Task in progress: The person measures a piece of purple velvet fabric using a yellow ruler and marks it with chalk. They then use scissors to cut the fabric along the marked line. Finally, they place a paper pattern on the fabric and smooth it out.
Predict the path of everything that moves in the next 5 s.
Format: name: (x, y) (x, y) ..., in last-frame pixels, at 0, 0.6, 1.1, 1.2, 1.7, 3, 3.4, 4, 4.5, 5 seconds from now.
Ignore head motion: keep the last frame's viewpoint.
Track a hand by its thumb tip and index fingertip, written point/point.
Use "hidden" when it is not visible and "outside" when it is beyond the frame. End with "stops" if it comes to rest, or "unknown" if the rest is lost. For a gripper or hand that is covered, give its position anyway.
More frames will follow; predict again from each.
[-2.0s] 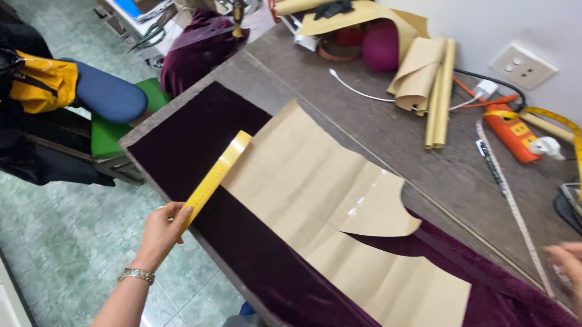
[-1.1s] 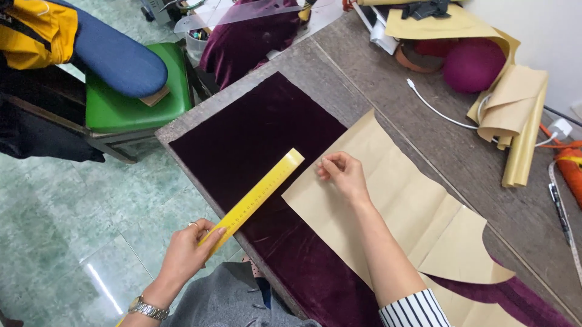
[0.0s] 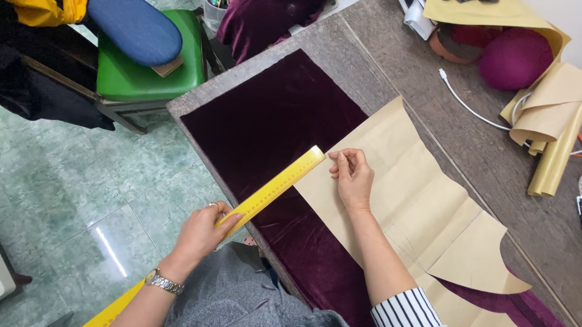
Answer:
yellow ruler: (238, 216) (175, 149) (133, 157) (133, 158) (127, 160) (129, 161) (165, 131) (318, 60) (502, 137) (511, 144)
brown paper pattern piece: (414, 213) (414, 213) (414, 213) (414, 213) (414, 213) (414, 213) (414, 213) (414, 213) (414, 213) (395, 226)
left hand: (239, 219)/(230, 223) (170, 142)/(176, 145) (129, 149)/(130, 157) (129, 150)/(129, 158) (124, 151)/(124, 159) (126, 154)/(124, 161) (161, 124)/(163, 121) (316, 110)/(313, 103) (313, 165)/(311, 154) (322, 170)/(317, 160)
right hand: (341, 154)/(339, 155) (339, 154)/(335, 156) (338, 152)/(336, 155) (338, 153)/(336, 155) (337, 153)/(335, 155) (337, 153)/(334, 156) (336, 153)/(334, 155) (384, 181)/(383, 184) (538, 202)/(538, 204) (548, 214)/(539, 213)

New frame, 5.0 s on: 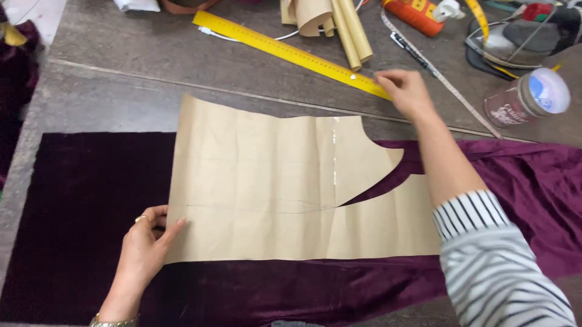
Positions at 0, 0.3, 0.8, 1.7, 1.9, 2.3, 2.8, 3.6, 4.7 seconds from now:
brown paper pattern piece: (296, 189) (300, 190) (309, 189) (291, 138) (287, 81) (281, 32) (340, 75) stops
round tin holding chalk and pins: (526, 98) (526, 98) (526, 98) (526, 98) (526, 98) (526, 98) (526, 98) (526, 98) outside
yellow and white measuring tape: (427, 64) (427, 64) (427, 64) (427, 64) (427, 64) (427, 64) (427, 64) (427, 64) outside
left hand: (182, 222)/(175, 214) (180, 222)/(177, 218) (181, 225)/(180, 222) (154, 185)/(157, 182) (140, 126)/(143, 125) (141, 57)/(142, 57) (167, 140)/(129, 103) (334, 195)/(334, 176) (470, 101)/(467, 95)
right hand: (377, 80)/(373, 83) (422, 138)/(421, 138) (440, 204)/(441, 201) (472, 169)/(472, 167) (469, 124)/(471, 123) (440, 78)/(443, 77) (481, 142)/(480, 138) (564, 175)/(563, 169) outside

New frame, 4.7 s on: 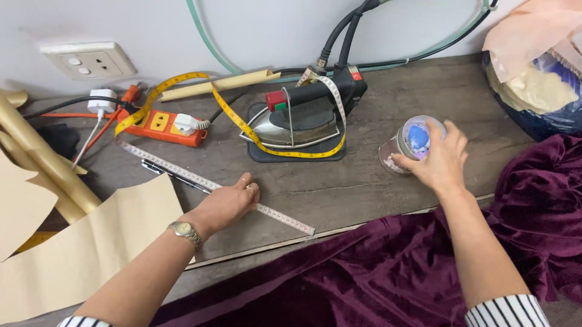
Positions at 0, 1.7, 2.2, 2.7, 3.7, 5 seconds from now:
long purple velvet fabric: (382, 277) (382, 277) (382, 277) (382, 277) (382, 303) (422, 271)
yellow and white measuring tape: (186, 79) (199, 111) stops
right hand: (394, 159)/(427, 121) outside outside outside (508, 191)/(501, 190) (568, 235)/(571, 194)

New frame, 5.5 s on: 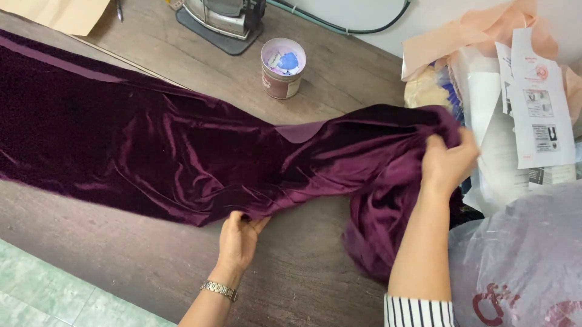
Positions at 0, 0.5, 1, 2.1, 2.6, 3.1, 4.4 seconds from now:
long purple velvet fabric: (227, 159) (224, 162) (226, 158) (227, 159) (228, 172) (221, 162) (215, 167)
left hand: (247, 210)/(250, 213) (222, 227)/(248, 215) (278, 221)/(274, 209) (267, 230)/(272, 229) (262, 260)/(267, 271) (189, 221)/(196, 231) (169, 226)/(184, 233)
right hand: (434, 139)/(442, 135) (370, 191)/(397, 177) (412, 178)/(417, 170) (411, 190)/(419, 187) (391, 252)/(406, 235) (309, 145)/(301, 145) (293, 113)/(294, 109)

